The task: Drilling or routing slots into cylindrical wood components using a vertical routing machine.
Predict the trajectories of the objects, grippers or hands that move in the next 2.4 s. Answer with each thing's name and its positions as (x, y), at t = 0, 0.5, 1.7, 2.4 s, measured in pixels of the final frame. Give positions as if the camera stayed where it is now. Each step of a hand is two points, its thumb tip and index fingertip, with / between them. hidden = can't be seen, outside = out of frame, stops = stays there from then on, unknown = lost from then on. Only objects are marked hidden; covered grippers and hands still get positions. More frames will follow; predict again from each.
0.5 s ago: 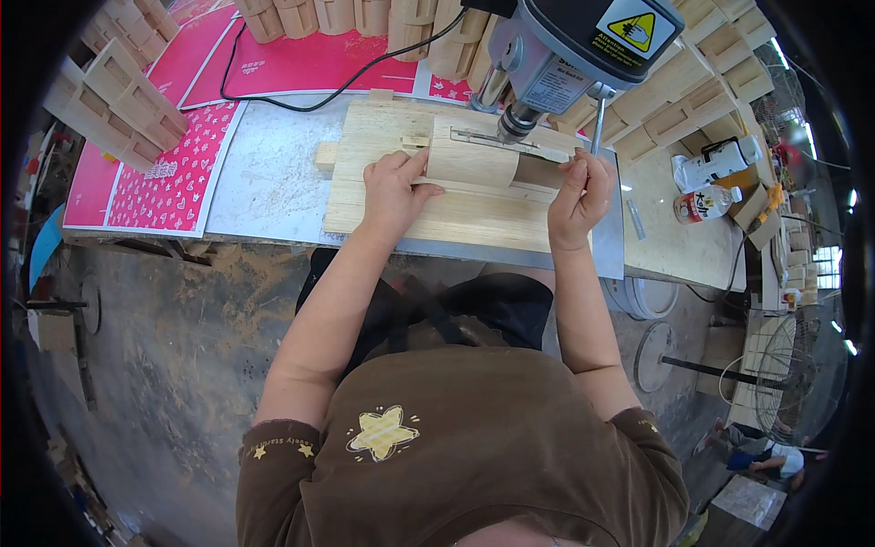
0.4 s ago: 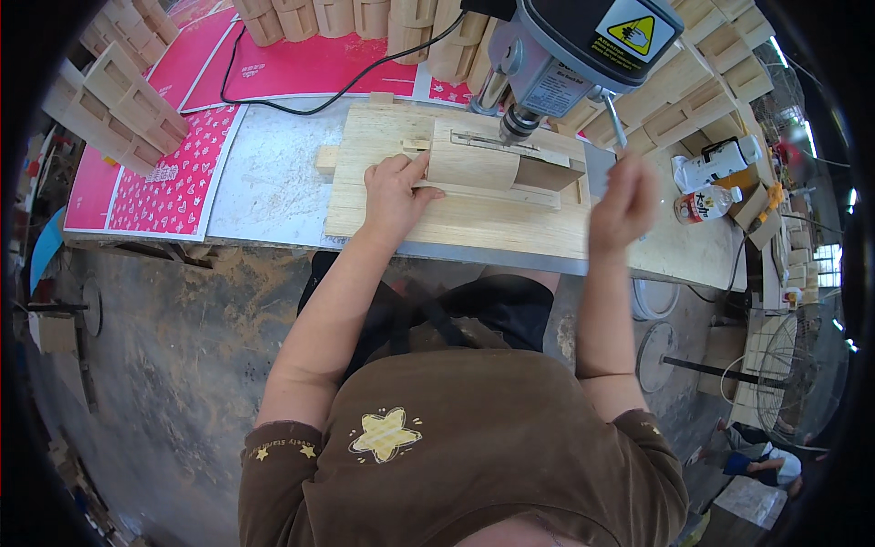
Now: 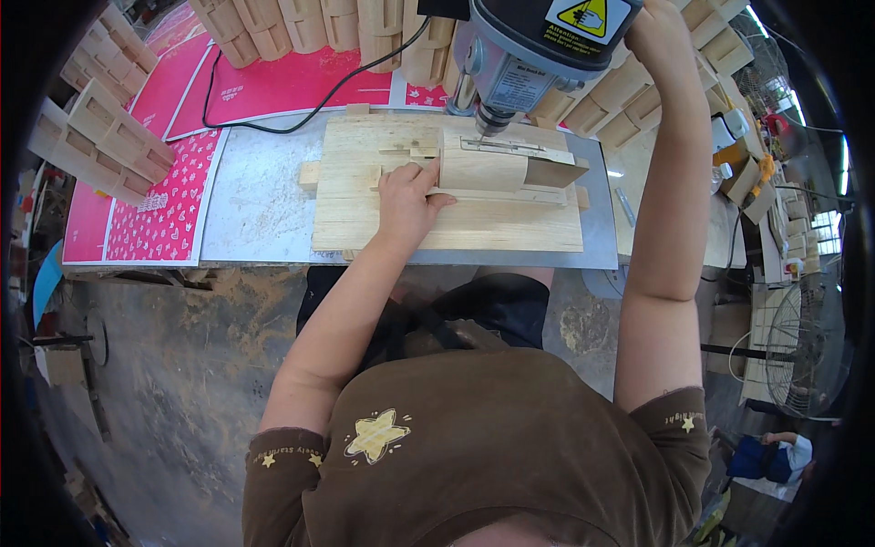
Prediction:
cylindrical wood piece: (483, 163) (417, 181) hidden (200, 224)
metal feed lever with red knob: (599, 69) (614, 19) stops
wooden jig with slotted metal guide: (543, 178) (504, 194) (506, 193) (453, 239)
left hand: (450, 204)/(443, 162) (409, 205)/(404, 178) (291, 142)/(286, 126) (218, 236)/(191, 223)
right hand: outside/(599, 6) (484, 154)/(490, 154) (504, 208)/(516, 193) (516, 241)/(519, 218)

